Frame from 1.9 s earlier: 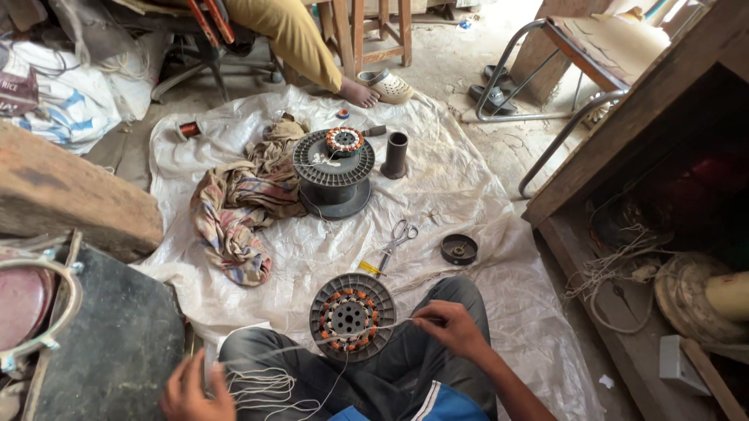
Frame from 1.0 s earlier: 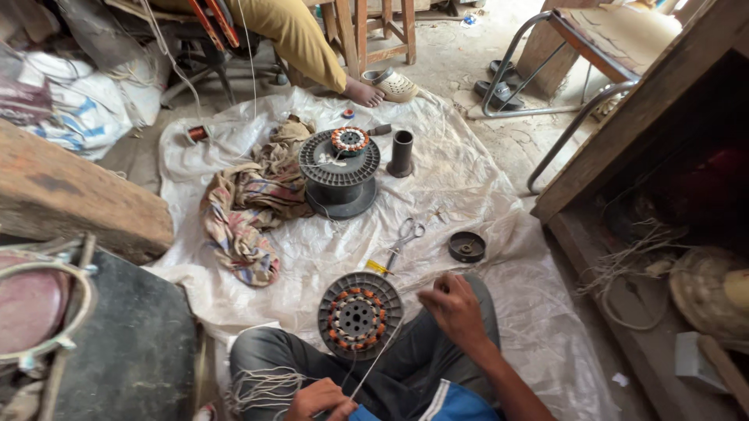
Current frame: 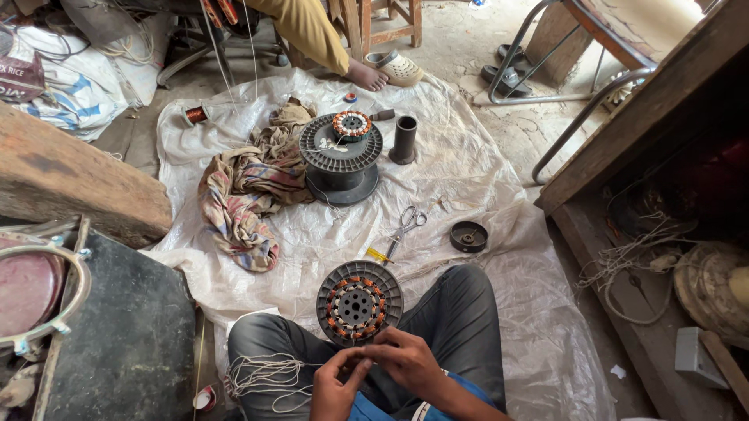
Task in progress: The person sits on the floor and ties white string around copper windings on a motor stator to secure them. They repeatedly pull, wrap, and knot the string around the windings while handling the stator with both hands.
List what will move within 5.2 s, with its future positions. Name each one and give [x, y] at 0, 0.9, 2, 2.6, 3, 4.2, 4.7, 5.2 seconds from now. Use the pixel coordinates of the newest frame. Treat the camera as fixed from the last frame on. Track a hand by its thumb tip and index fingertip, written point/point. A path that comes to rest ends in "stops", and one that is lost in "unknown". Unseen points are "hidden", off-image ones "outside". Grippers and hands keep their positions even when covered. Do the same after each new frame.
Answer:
white string: [275, 377] [277, 373] [284, 362] [281, 363] [280, 361] [287, 362] [307, 363] [363, 336]
left hand: [368, 361]/[366, 351] [353, 342]/[360, 350] [355, 349]/[352, 349] [361, 348]/[352, 335] [360, 336]/[358, 327] [342, 352]/[357, 359] [363, 351]/[370, 359] [355, 350]/[363, 355]
right hand: [374, 359]/[365, 347] [386, 332]/[385, 329] [375, 305]/[377, 300] [368, 309]/[371, 305] [367, 308]/[371, 302] [492, 289]/[480, 281] [409, 352]/[416, 339] [491, 282]/[493, 272]

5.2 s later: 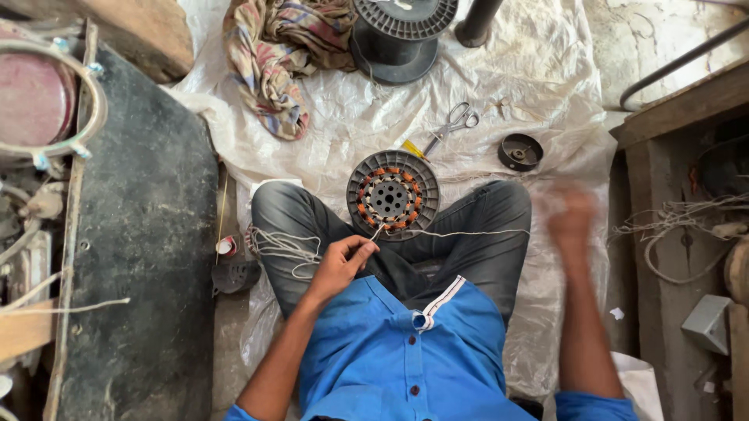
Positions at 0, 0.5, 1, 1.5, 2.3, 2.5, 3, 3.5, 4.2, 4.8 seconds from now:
white string: [380, 233] [391, 225] [396, 231] [394, 230] [405, 233] [433, 217] [413, 236] [427, 223] [441, 228] [437, 226]
left hand: [372, 245]/[377, 251] [363, 243]/[362, 242] [371, 244]/[371, 244] [371, 245]/[371, 246] [367, 244]/[370, 248] [358, 245]/[362, 249] [357, 246]/[364, 249] [367, 234]/[376, 228] [373, 207]/[376, 184] [383, 235]/[387, 224]
right hand: [531, 208]/[536, 198] [588, 191]/[580, 189] [441, 249]/[438, 246] [436, 243]/[442, 230] [434, 247]/[434, 242] [566, 205]/[560, 199] [436, 245]/[435, 237] [459, 212]/[463, 204] [392, 238]/[395, 231] [398, 246]/[400, 240]

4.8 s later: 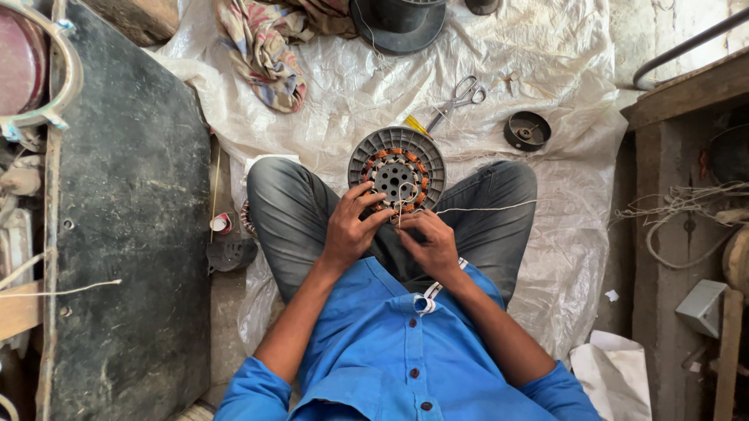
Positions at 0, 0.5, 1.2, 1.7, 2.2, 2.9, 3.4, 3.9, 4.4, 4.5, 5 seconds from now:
white string: [440, 212] [445, 209] [459, 207] [439, 213] [449, 211] [482, 274] [464, 264] [463, 265] [460, 265] [461, 263] [424, 241]
left hand: [383, 219]/[388, 209] [380, 219]/[382, 212] [382, 217]/[383, 207] [382, 218]/[382, 206] [383, 219]/[384, 207] [382, 218]/[384, 205] [383, 218]/[385, 206] [379, 214]/[382, 203] [380, 216]/[383, 205] [386, 231]/[391, 218] [402, 268]/[401, 237]
right hand: [398, 232]/[401, 225] [389, 220]/[394, 214] [402, 197]/[408, 185] [447, 221]/[449, 216] [408, 224]/[415, 213] [394, 234]/[406, 222] [395, 234]/[395, 235] [390, 244]/[383, 245] [389, 250]/[382, 251] [396, 258]/[389, 258] [457, 244]/[454, 240]

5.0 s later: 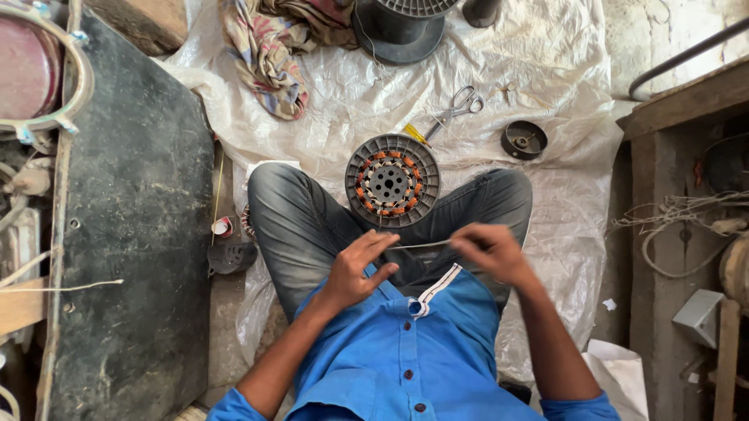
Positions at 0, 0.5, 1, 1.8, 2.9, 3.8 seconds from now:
white string: [421, 244] [418, 221] [385, 233] [321, 213] [325, 223] [306, 220]
left hand: [399, 271]/[397, 241] [338, 264]/[338, 253] [333, 255]/[342, 258] [241, 207]/[239, 196] [349, 235]/[355, 224] [283, 195]/[263, 175]
right hand: [454, 247]/[451, 244] [508, 185]/[508, 178] [418, 234]/[418, 225] [454, 206]/[455, 200] [422, 234]/[422, 227] [452, 217]/[453, 211]

